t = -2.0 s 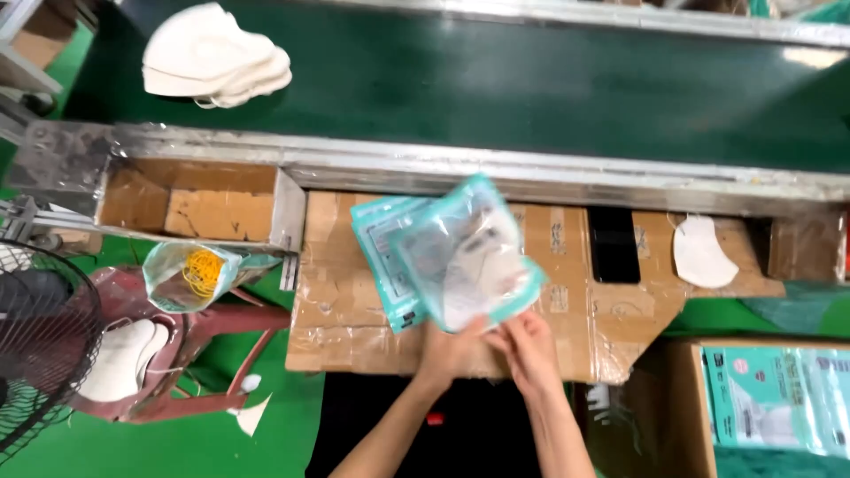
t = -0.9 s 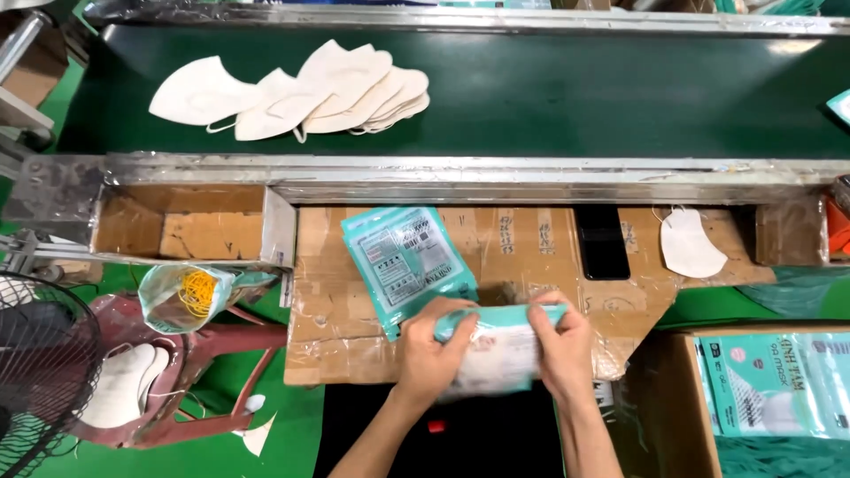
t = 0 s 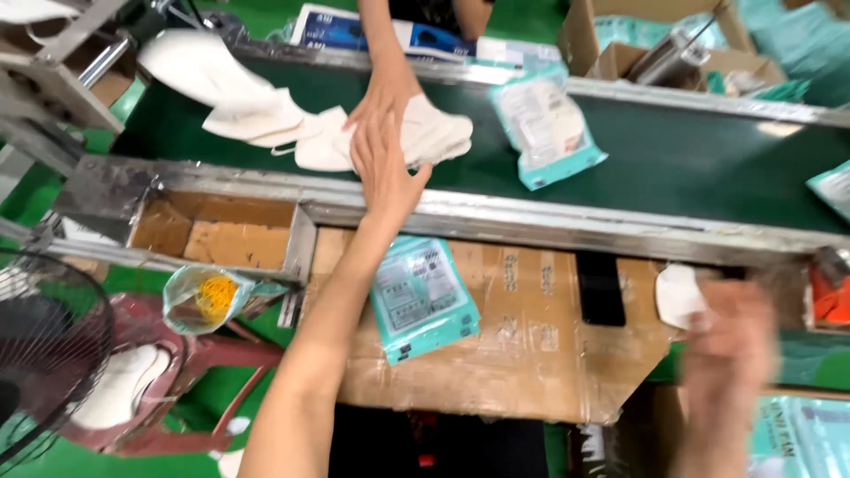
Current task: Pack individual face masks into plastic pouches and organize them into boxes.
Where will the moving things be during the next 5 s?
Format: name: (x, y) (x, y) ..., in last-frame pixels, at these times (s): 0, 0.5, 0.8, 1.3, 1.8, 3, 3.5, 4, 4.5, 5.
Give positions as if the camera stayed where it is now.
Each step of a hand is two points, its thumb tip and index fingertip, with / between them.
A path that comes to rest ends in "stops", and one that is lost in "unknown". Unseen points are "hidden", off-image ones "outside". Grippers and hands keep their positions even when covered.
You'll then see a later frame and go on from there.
teal pouch of masks: (545, 127) (545, 127) (550, 128) (479, 247) outside hidden hidden hidden hidden hidden
stack of white masks: (250, 117) (250, 117) (250, 117) (250, 117) (250, 117) (250, 117) (250, 117) (250, 117) (395, 131) (591, 376)
left hand: (429, 167)/(392, 117) (493, 353)/(499, 316) (492, 392)/(496, 367) (498, 384)/(502, 369) (483, 382)/(485, 369) unknown
right hand: (741, 325)/(728, 312) (543, 315)/(538, 302) (561, 203)/(574, 159) (612, 198)/(630, 170) (676, 244)/(656, 235) (536, 311)/(520, 293) (534, 312)/(519, 294) (528, 318)/(513, 301) (534, 307)/(519, 289) (550, 364)/(564, 327)

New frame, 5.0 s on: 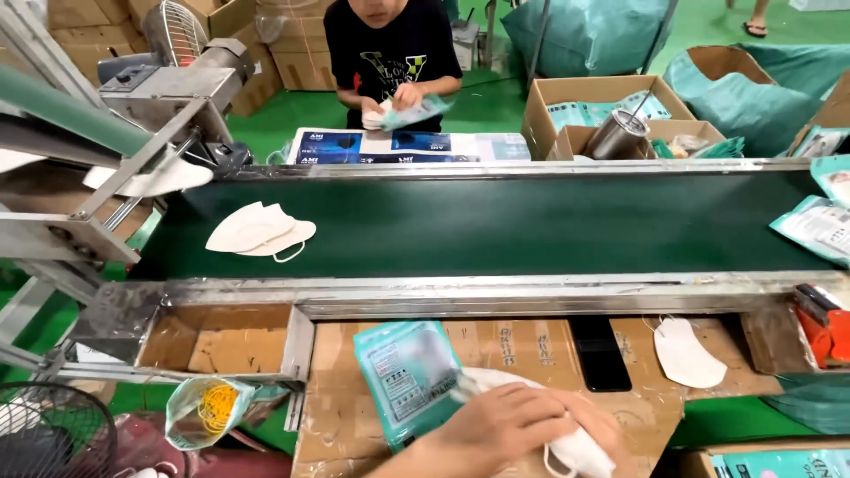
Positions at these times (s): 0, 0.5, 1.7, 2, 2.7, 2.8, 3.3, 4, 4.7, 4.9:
stack of white masks: (551, 422) (534, 420) (509, 403) (497, 397) (445, 395) (447, 401) (452, 399) (458, 357) hidden hidden
teal plastic pouch: (409, 377) (409, 377) (409, 377) (409, 377) (409, 377) (396, 355) (455, 341) (469, 359) (484, 440) (487, 434)
left hand: (538, 442)/(563, 418) (498, 438)/(500, 399) (513, 457)/(484, 380) (498, 444)/(485, 380) (432, 398)/(432, 382) (433, 397)/(433, 384) (438, 405)/(415, 386) (506, 475)/(506, 463) (436, 404)/(434, 398) (452, 407)/(450, 405)
right hand: (548, 426)/(555, 385) (542, 437)/(581, 373) (505, 442)/(550, 376) (512, 444)/(538, 387) (475, 388)/(477, 373) (473, 388)/(471, 380) (493, 384)/(496, 370) (507, 407)/(499, 401) (538, 392)/(535, 385) (526, 399)/(525, 395)

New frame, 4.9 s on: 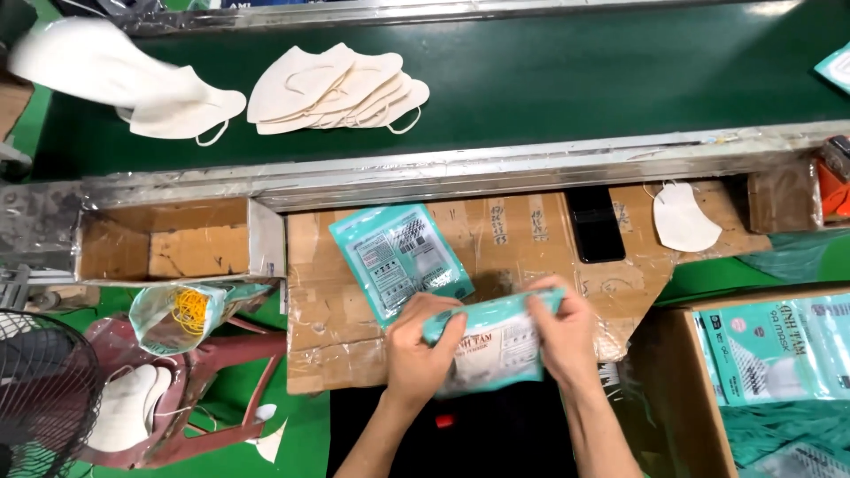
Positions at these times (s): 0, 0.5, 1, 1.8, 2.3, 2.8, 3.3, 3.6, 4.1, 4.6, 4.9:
teal plastic pouch: (494, 343) (497, 312) (553, 42) stops
stack of white masks: (337, 89) (337, 89) (336, 80) (536, 319) (688, 269) (465, 331) (471, 325) (492, 321) (497, 251) hidden hidden
teal plastic pouch: (400, 260) (400, 260) (400, 260) (400, 260) (400, 260) (412, 268) (429, 248) (463, 268) (503, 252) (530, 319) (517, 314)
left hand: (455, 313)/(453, 310) (478, 281)/(475, 273) (371, 107)/(364, 74) (523, 345)/(495, 262) (439, 311)/(441, 293) (438, 315)/(441, 299) (443, 310)/(446, 296) (445, 310)/(435, 291) (510, 345)/(512, 327) (444, 293)/(445, 285) (434, 289)/(433, 276)
right hand: (532, 295)/(531, 291) (508, 308)/(507, 290) (640, 256)/(631, 243) (515, 340)/(562, 270) (686, 275)/(682, 280) (479, 306)/(484, 290) (480, 301)/(488, 288) (505, 293)/(515, 278) (511, 300)/(503, 294) (553, 303)/(572, 279) (549, 297)/(550, 285)

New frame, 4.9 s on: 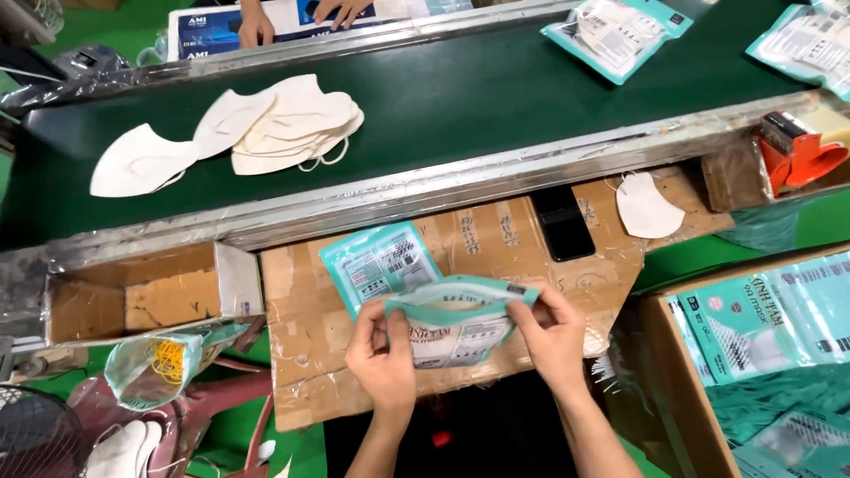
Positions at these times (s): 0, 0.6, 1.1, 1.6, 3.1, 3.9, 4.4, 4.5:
teal plastic pouch: (616, 33) (616, 33) (616, 33) (624, 11) hidden hidden hidden hidden
teal plastic pouch: (458, 323) (484, 347) (473, 302) hidden hidden hidden hidden hidden
stack of white masks: (292, 126) (292, 126) (292, 126) (292, 126) (498, 332) (506, 332) (444, 348) (446, 350)
teal plastic pouch: (380, 267) (380, 267) (380, 267) (380, 267) (380, 267) (380, 267) (380, 267) (367, 303)
left hand: (402, 314)/(399, 302) (442, 328)/(437, 320) (364, 224)/(345, 196) (241, 134)/(242, 115) (493, 350)/(470, 293) (493, 356)/(468, 302) (413, 343)/(414, 333) (414, 341)/(414, 333)
right hand: (514, 305)/(514, 293) (513, 302)/(511, 299) (538, 277)/(536, 273) (612, 73)/(614, 42) (505, 342)/(512, 291) (513, 343)/(521, 303) (460, 327)/(462, 310) (453, 327)/(450, 316)

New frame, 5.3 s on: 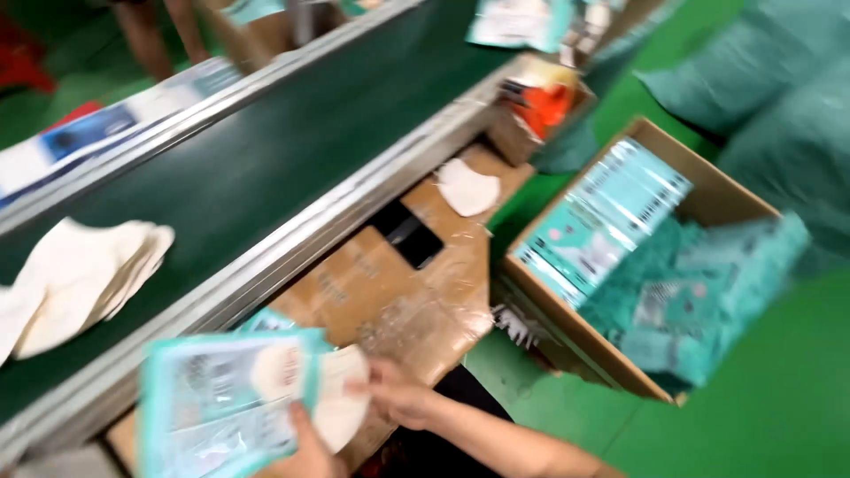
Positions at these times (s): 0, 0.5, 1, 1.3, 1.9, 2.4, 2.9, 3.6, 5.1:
teal plastic pouch: (228, 402) (316, 375) (387, 383) (369, 385) hidden hidden hidden hidden hidden
stack of white masks: (90, 279) (90, 279) (90, 279) (90, 279) (60, 276) (362, 323) (379, 342) (347, 384) hidden
teal plastic pouch: (266, 321) (266, 321) (266, 321) (266, 321) (266, 321) (266, 321) (266, 321) (254, 378) (338, 371)
left hand: (308, 397)/(296, 398) (377, 410)/(367, 388) (311, 395)/(303, 390) (322, 393)/(316, 389) (151, 284)/(61, 250) (365, 351)/(352, 315) (394, 374)/(339, 322) (311, 407)/(307, 392) (347, 407)/(316, 388)
right hand: (354, 380)/(351, 359) (376, 364)/(368, 342) (403, 316)/(399, 310) (387, 337)/(390, 335) (509, 152)/(502, 148) (377, 334)/(355, 291) (386, 374)/(378, 293) (357, 353)/(352, 338) (376, 366)/(373, 347)

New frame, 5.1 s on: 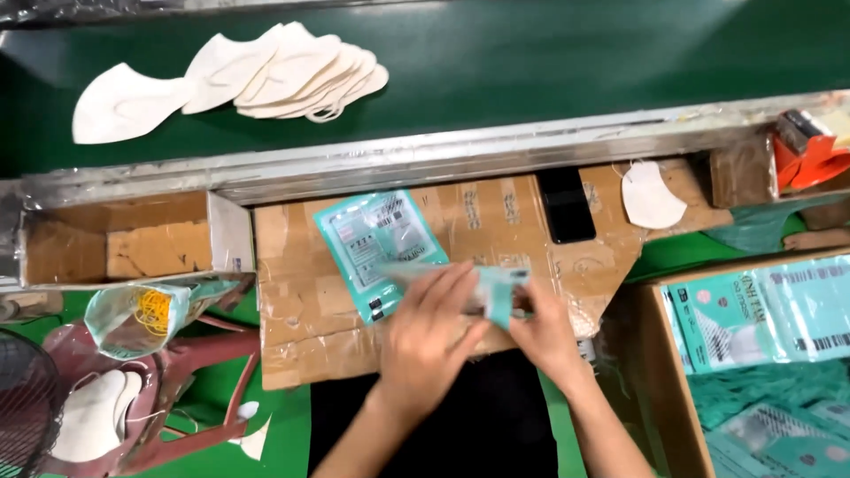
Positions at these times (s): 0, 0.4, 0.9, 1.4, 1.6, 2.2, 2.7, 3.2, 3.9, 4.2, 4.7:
teal plastic pouch: (465, 289) (492, 323) (499, 320) (506, 310) (541, 298) hidden hidden hidden hidden hidden hidden
stack of white masks: (292, 74) (292, 74) (292, 74) (292, 74) (292, 74) (363, 107) (524, 313) (498, 304) (442, 306) (449, 299) (456, 285)
teal plastic pouch: (379, 248) (379, 248) (379, 248) (379, 248) (379, 248) (379, 248) (379, 248) (379, 248) (384, 251) (400, 236) (385, 253)
left hand: (488, 328)/(479, 295) (438, 295)/(433, 287) (468, 309)/(462, 301) (473, 249)/(469, 245) (466, 226)/(447, 182) (364, 138)/(382, 106) (500, 350)/(472, 255) (488, 324)/(458, 264) (414, 298)/(417, 280) (427, 301)/(429, 286) (430, 296)/(417, 278)
right hand: (495, 308)/(502, 291) (542, 281)/(543, 268) (523, 292)/(517, 283) (520, 309)/(517, 294) (586, 284)/(592, 275) (607, 275)/(618, 242) (512, 333)/(543, 263) (508, 327)/(516, 276) (451, 283)/(450, 269) (457, 289)/(464, 274) (478, 294)/(475, 278)

